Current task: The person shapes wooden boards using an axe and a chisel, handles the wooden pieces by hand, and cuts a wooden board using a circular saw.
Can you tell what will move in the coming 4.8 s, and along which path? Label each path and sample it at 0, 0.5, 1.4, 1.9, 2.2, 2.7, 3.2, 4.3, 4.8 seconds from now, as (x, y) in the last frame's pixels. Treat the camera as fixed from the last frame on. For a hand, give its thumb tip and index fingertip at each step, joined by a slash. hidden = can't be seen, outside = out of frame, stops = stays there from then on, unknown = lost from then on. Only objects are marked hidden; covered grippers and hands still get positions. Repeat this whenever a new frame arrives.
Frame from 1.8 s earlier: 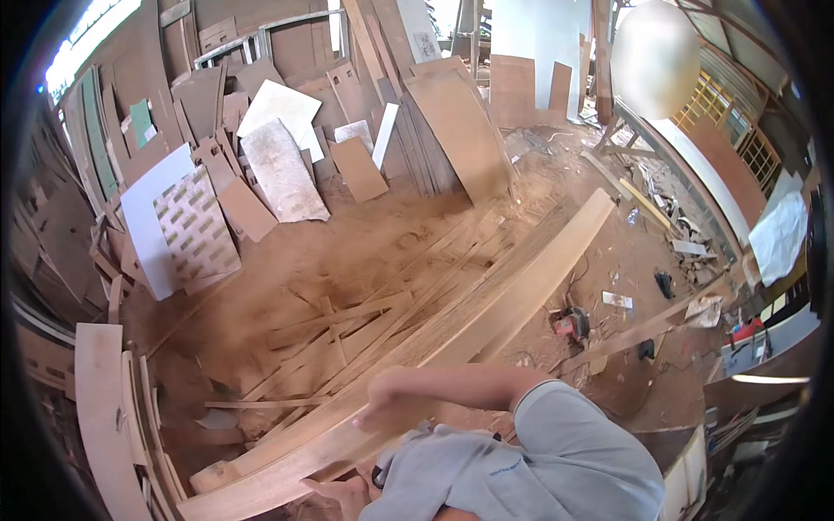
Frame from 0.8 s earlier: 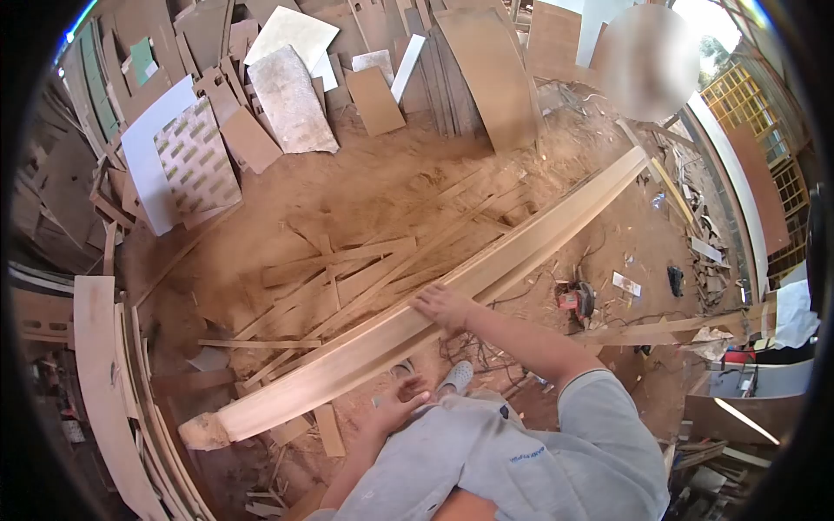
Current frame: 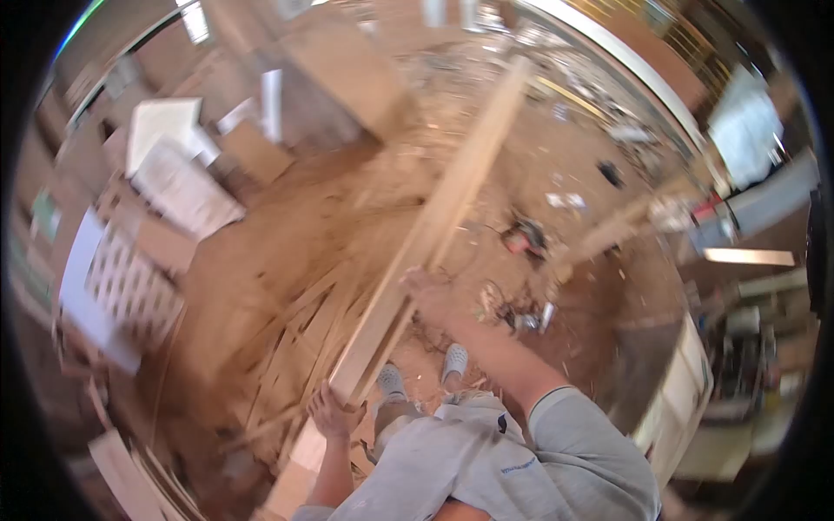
long pale wooden board: (425, 241) (509, 240) (607, 301) (607, 301) (607, 301) (607, 301) (607, 301) (366, 350) (387, 312)
axe with dark handle: hidden hidden (638, 469) (638, 469) (638, 469) (639, 469) (585, 472) (424, 471) (427, 470)
wide chisel with wooden handle: hidden hidden (631, 453) (631, 453) (638, 460) (627, 447) (537, 502) (317, 457) (323, 426)
left hand: (361, 402)/(326, 381) (394, 407)/(370, 390) (611, 490)/(614, 480) (632, 472)/(646, 462) (644, 477)/(645, 465) (638, 471)/(638, 459) (578, 513)/(575, 508) (321, 478)/(287, 450) (346, 441)/(316, 423)
right hand: (421, 300)/(404, 281) (534, 431)/(535, 420) (617, 492)/(615, 490) (623, 490)/(618, 490) (641, 481)/(635, 475) (654, 480)/(654, 478) (588, 498)/(592, 492) (392, 502)/(401, 502) (395, 500)/(406, 500)

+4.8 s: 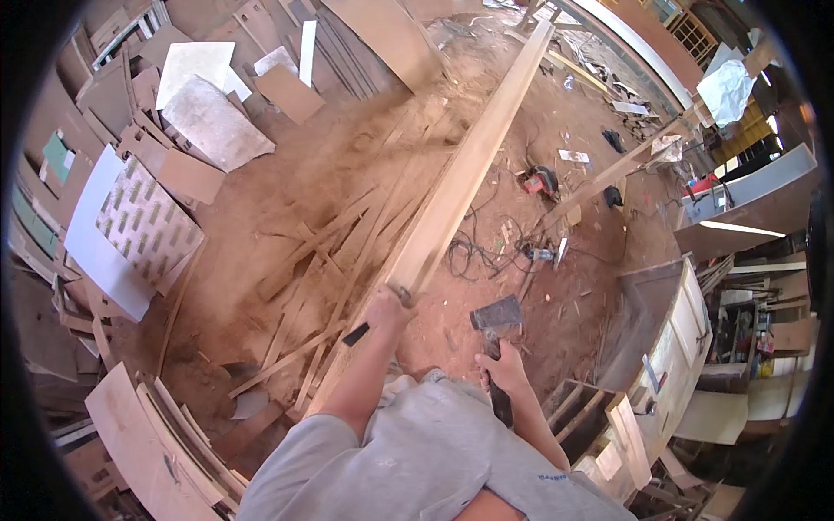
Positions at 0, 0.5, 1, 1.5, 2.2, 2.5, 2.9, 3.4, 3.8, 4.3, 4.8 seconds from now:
long pale wooden board: (474, 159) (460, 175) (444, 190) stops
axe with dark handle: (493, 341) (484, 346) (475, 346) (476, 352) (471, 355) (471, 347) (478, 264) (426, 236) (535, 195) (514, 165) (434, 224)
wide chisel with wooden handle: (380, 310) (366, 280) (401, 248) (403, 249) (401, 246) (399, 245) (402, 244) (399, 246) (402, 242) (398, 246) (395, 252)
left hand: (416, 308)/(385, 289) (394, 270)/(382, 277) (423, 246)/(410, 249) (425, 245)/(414, 248) (421, 242)/(412, 245) (418, 241)/(410, 246) (419, 242)/(409, 247) (415, 240)/(415, 240) (416, 239)/(407, 245) (413, 244)/(404, 249) (410, 251)/(403, 257)
right hand: (478, 356)/(488, 356) (468, 357)/(475, 358) (455, 353)/(464, 354) (457, 356)/(467, 359) (455, 360)/(462, 362) (453, 354)/(462, 356) (456, 276)/(473, 265) (430, 258)/(439, 245) (513, 122)/(527, 143) (483, 163)/(494, 161) (444, 248)/(451, 235)

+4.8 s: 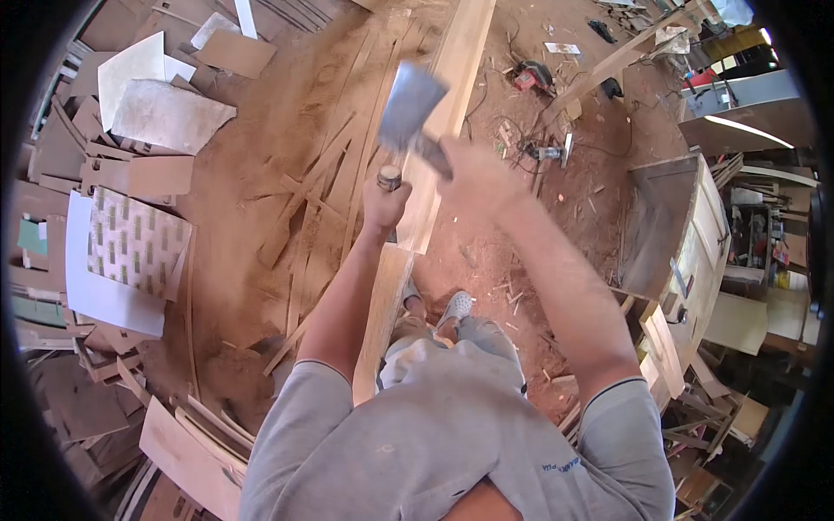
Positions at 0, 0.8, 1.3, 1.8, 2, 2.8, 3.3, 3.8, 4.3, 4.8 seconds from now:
axe with dark handle: (427, 146) (404, 183) (408, 208) (503, 198) (509, 203) (516, 214) (490, 179) (535, 115) (475, 173) (462, 203)
wide chisel with wooden handle: (388, 186) (386, 198) (387, 224) (356, 207) (382, 208) (407, 204) (420, 206) (419, 205) (418, 210) (415, 216)
left hand: (405, 185)/(398, 194) (407, 189)/(407, 185) (402, 211)/(398, 215) (376, 191)/(368, 199) (404, 196)/(396, 203) (426, 196)/(420, 207) (437, 203)/(432, 212) (435, 204)/(429, 213) (434, 209)/(425, 217) (433, 212)/(426, 218)
right hand: (447, 178)/(453, 158) (426, 194)/(433, 179) (439, 222)/(441, 201) (490, 226)/(505, 210) (496, 228)/(511, 215) (504, 239)/(517, 226) (487, 214)/(501, 196) (519, 150)/(542, 143) (494, 207)/(494, 185) (482, 234)/(483, 213)

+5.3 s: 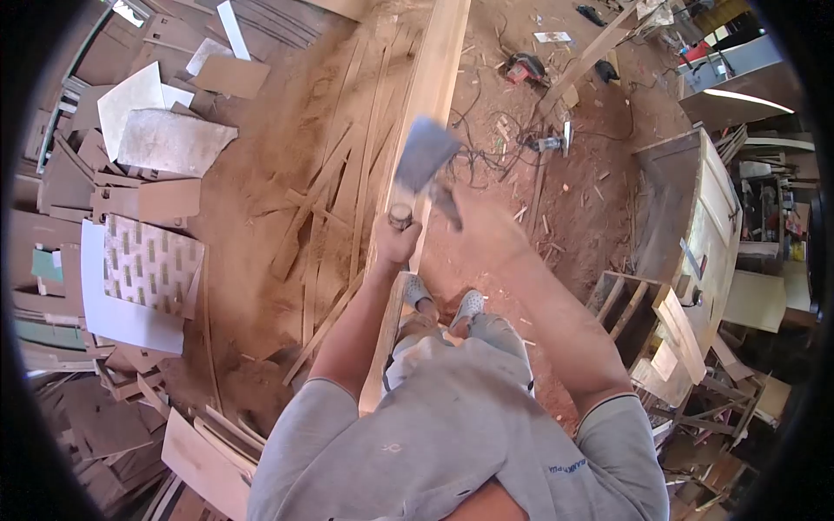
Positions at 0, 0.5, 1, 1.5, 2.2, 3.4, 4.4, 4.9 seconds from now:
axe with dark handle: (439, 191) (454, 174) (479, 198) (477, 203) (468, 192) (439, 196) (448, 210) (438, 229)
wide chisel with wooden handle: (400, 221) (392, 244) (351, 231) (386, 234) (387, 237) (389, 237) (380, 244) (393, 247)
left hand: (415, 222)/(411, 226) (406, 242)/(402, 247) (370, 223)/(364, 231) (405, 230)/(398, 235) (405, 236)/(399, 241) (405, 237)/(402, 238) (396, 238)/(392, 242) (408, 240)/(407, 229)
right hand: (458, 225)/(462, 192) (457, 218)/(467, 194) (468, 224)/(483, 212) (467, 231)/(483, 219) (461, 222)/(477, 205) (435, 232)/(439, 213) (452, 243)/(462, 217) (439, 253)/(444, 223)

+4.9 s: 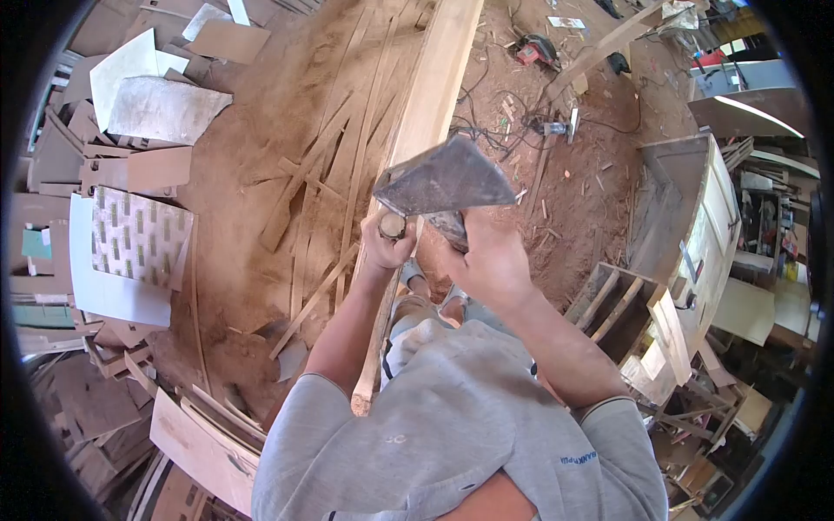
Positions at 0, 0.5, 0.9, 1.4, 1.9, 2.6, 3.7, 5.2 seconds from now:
axe with dark handle: (447, 216) (420, 208) (433, 204) (493, 207) (466, 201) (396, 206) (471, 200) (531, 229)
wide chisel with wooden handle: (392, 229) (394, 224) (391, 227) (339, 218) (370, 215) (373, 218) (372, 214) (513, 274)
left hand: (409, 222)/(409, 210) (412, 215)/(409, 217) (408, 228)/(403, 229) (363, 208)/(352, 217) (391, 207)/(381, 217) (389, 216)/(383, 218) (392, 206)/(385, 216) (449, 262)/(435, 233)
right hand: (446, 243)/(454, 210) (452, 238)/(454, 215) (458, 231)/(465, 213) (482, 235)/(495, 216) (460, 233)/(473, 208) (428, 235)/(426, 215) (463, 232)/(476, 211) (505, 247)/(511, 241)

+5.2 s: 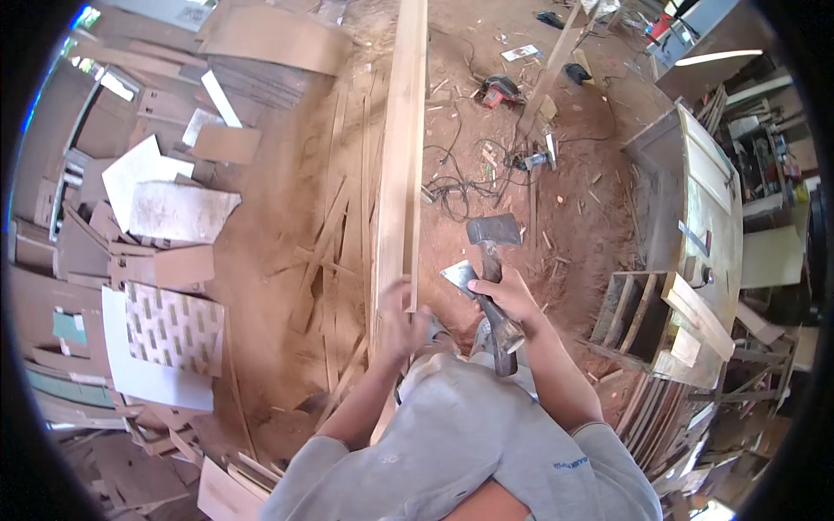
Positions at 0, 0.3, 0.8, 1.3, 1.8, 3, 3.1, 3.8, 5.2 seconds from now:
long pale wooden board: (403, 156) (405, 146) (399, 118) (411, 69) (411, 69) (411, 69) (411, 69) (402, 92) (405, 239)
axe with dark handle: (491, 263) (515, 262) (578, 241) (689, 228) (686, 227) hidden hidden hidden hidden
wide chisel with wooden handle: (485, 305) (504, 304) (567, 282) (676, 239) (683, 225) hidden hidden hidden hidden
left hand: (430, 307)/(412, 286) (396, 319)/(376, 297) (403, 290)/(393, 276) (616, 240)/(607, 225) (665, 156)/(657, 148) (591, 162)/(575, 165) (559, 161)/(543, 165) (431, 139)/(405, 138) (419, 168)/(407, 169)
right hand: (470, 284)/(478, 278) (492, 281)/(500, 279) (563, 257)/(563, 252) (682, 223)/(678, 220) (689, 215)/(689, 215) (622, 125)/(620, 124) (596, 114)/(594, 113) (451, 56)/(435, 45) (434, 69)/(395, 74)

